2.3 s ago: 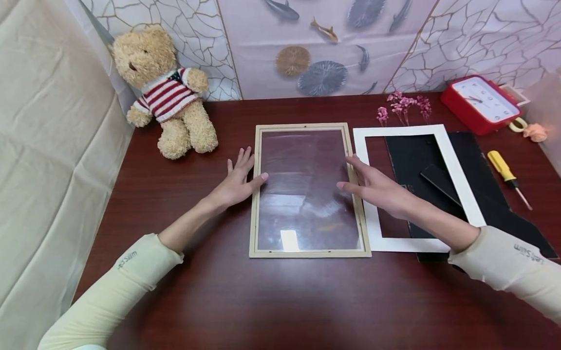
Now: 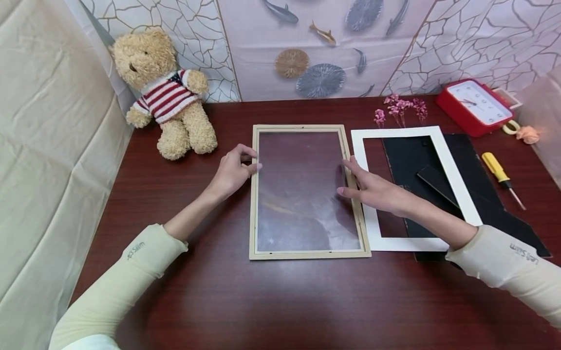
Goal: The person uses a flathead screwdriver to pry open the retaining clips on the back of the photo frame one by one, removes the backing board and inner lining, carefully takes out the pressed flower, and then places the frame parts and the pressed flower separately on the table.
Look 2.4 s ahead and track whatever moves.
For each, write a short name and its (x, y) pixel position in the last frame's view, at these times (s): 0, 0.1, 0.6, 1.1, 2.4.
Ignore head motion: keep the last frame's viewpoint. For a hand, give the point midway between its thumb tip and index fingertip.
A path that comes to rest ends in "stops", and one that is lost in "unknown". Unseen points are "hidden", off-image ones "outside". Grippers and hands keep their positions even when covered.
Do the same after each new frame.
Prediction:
clear plastic sheet: (304, 189) (304, 189) (304, 186) (295, 174) (178, 243)
left hand: (265, 161) (265, 162) (266, 162) (254, 150) (145, 201)

